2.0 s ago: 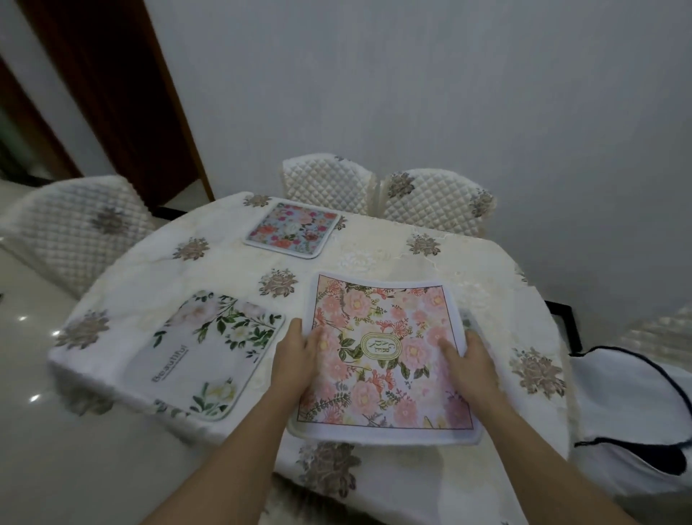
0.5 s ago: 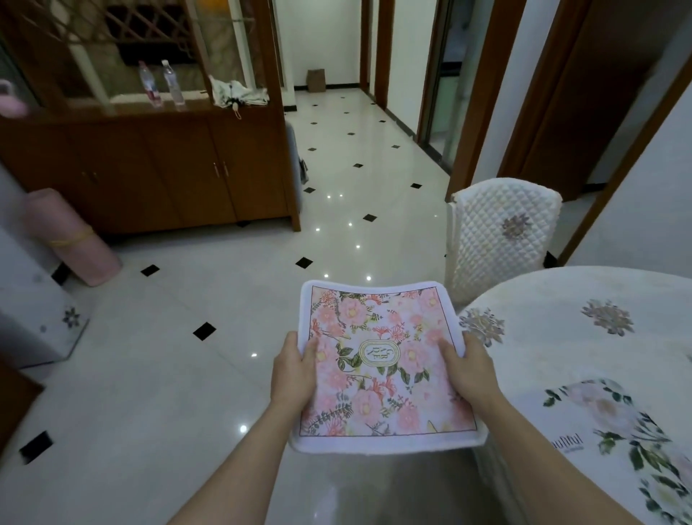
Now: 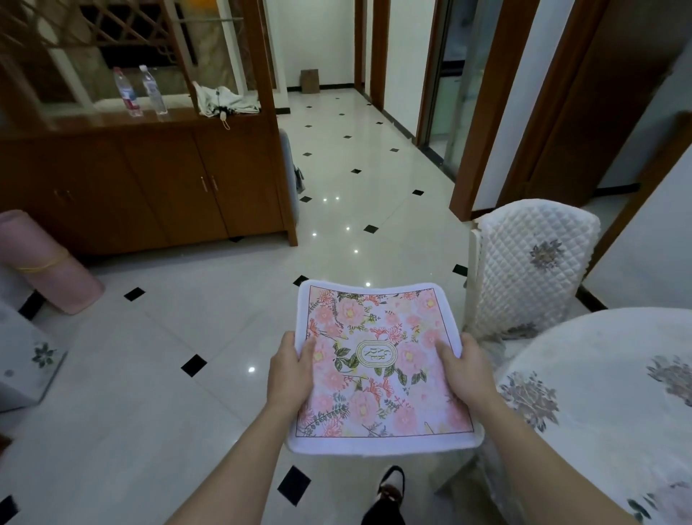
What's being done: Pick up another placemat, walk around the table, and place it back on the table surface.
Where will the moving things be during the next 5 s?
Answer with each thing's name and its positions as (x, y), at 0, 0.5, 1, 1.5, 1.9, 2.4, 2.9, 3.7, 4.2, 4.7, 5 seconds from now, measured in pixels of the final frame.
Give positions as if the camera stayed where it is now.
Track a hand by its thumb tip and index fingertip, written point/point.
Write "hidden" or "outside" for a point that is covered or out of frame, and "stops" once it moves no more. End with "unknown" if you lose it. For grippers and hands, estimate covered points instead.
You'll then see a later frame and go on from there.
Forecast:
pink rose placemat with oval emblem: (375, 358) (384, 241) (384, 202) (383, 165) (409, 157) (485, 149) (551, 156) (662, 163) outside outside outside
left hand: (310, 337)/(306, 351) (339, 224)/(339, 231) (350, 188)/(348, 196) (359, 150)/(356, 156) (388, 141)/(386, 147) (469, 131)/(465, 136) (541, 138)/(540, 140) (667, 144)/(662, 147) outside outside outside
right hand: (440, 342)/(443, 344) (427, 231)/(429, 238) (419, 196)/(421, 199) (414, 164)/(416, 166) (438, 158)/(440, 162) (515, 154)/(516, 158) (581, 163)/(581, 169) (684, 175)/(684, 180) outside outside outside

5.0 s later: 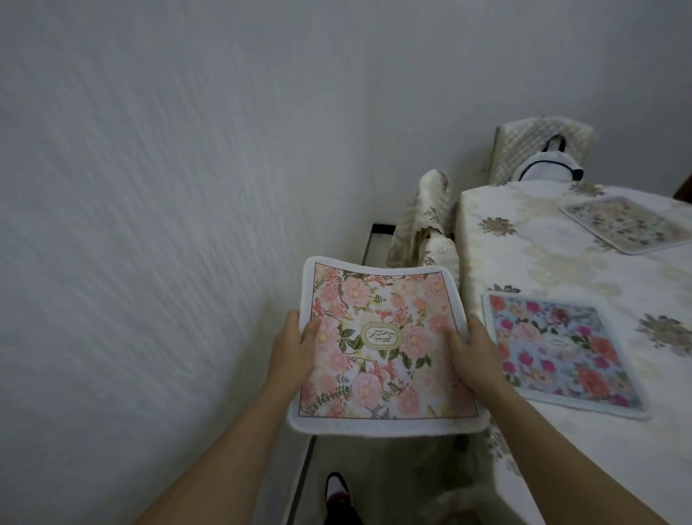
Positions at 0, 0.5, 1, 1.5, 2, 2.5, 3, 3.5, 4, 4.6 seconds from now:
pink rose placemat with oval emblem: (382, 342) (387, 246) (397, 211) (415, 184) (431, 166) (487, 155) (516, 191) (514, 221) stops
left hand: (317, 318)/(317, 324) (338, 221)/(338, 232) (354, 191)/(355, 202) (378, 168)/(379, 177) (400, 150)/(399, 159) (471, 136)/(469, 141) (516, 167)/(508, 173) (519, 198)/(510, 199) (521, 203)/(511, 204) (519, 215)/(534, 214)
right hand: (446, 322)/(452, 324) (439, 239)/(446, 246) (440, 205)/(445, 214) (450, 179)/(453, 185) (464, 165)/(465, 172) (517, 163)/(516, 169) (539, 202)/(536, 209) (525, 233)/(528, 242) (525, 241)/(523, 249) (523, 229)/(535, 233)

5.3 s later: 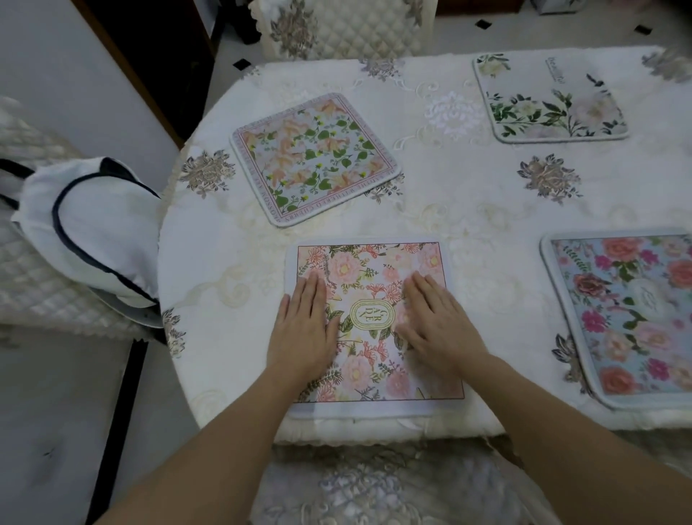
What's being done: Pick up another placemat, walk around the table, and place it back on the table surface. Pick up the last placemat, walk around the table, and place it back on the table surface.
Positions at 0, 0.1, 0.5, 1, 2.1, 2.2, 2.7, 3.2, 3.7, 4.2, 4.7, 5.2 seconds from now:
left hand: (334, 315)/(318, 278) (339, 313)/(320, 274) (382, 310)/(355, 252) (428, 320)/(403, 257) outside outside outside outside outside outside outside outside
right hand: (400, 322)/(410, 279) (411, 314)/(418, 275) (455, 304)/(459, 255) (479, 311)/(482, 252) outside outside outside outside outside outside outside outside

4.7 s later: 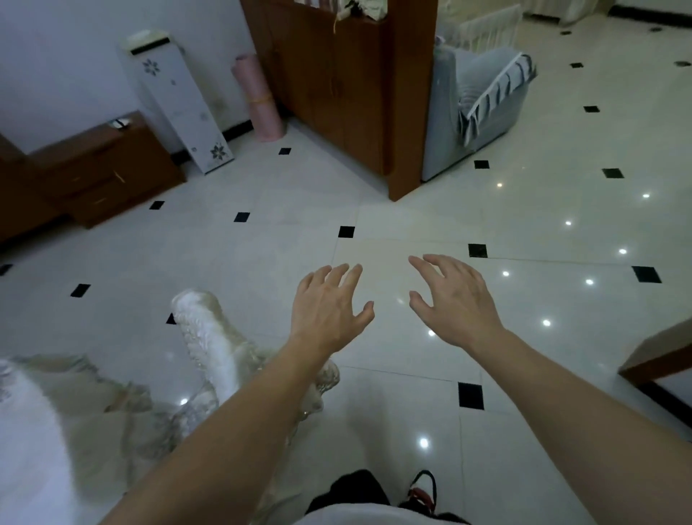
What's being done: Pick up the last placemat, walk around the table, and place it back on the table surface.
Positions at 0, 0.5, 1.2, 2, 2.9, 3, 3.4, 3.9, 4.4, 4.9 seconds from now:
left hand: (370, 302)/(353, 267) (332, 223)/(316, 202) (239, 152)/(224, 145) (126, 134)/(104, 135) outside outside outside outside outside outside
right hand: (416, 294)/(417, 260) (366, 211)/(364, 189) (260, 143)/(256, 129) (143, 127)/(131, 120) outside outside outside outside outside outside

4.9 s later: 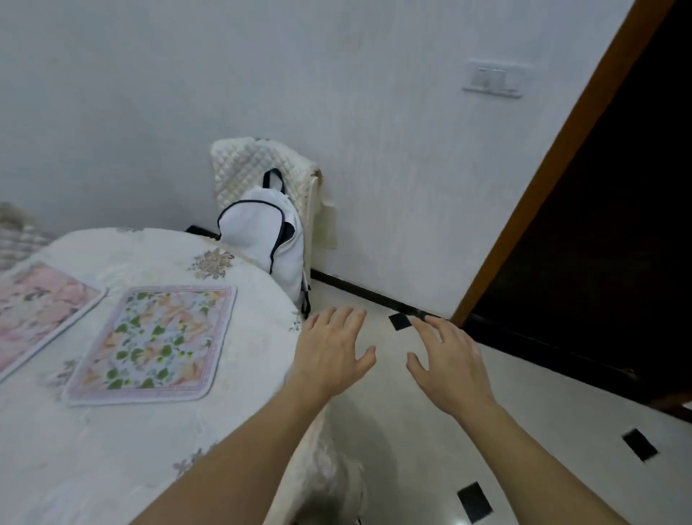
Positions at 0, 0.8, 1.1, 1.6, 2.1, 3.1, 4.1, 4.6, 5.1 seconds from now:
lily and green leaf placemat with lettered border: (156, 341) (156, 341) (156, 341) (161, 339) (163, 340) (167, 410) (166, 418) stops
left hand: (372, 348)/(358, 315) (162, 369)/(122, 368) (147, 380)/(95, 398) (142, 378)/(108, 414) (129, 376)/(116, 393) (91, 464)/(91, 477) (103, 480)/(77, 501) (144, 438)/(104, 436) (136, 444)/(90, 450)
right hand: (410, 354)/(417, 321) (227, 313)/(212, 290) (201, 306)/(183, 287) (192, 292)/(181, 279) (167, 299)/(176, 289) (196, 355)/(203, 351) (198, 365)/(210, 351) (163, 415)/(151, 385) (171, 397)/(162, 367)

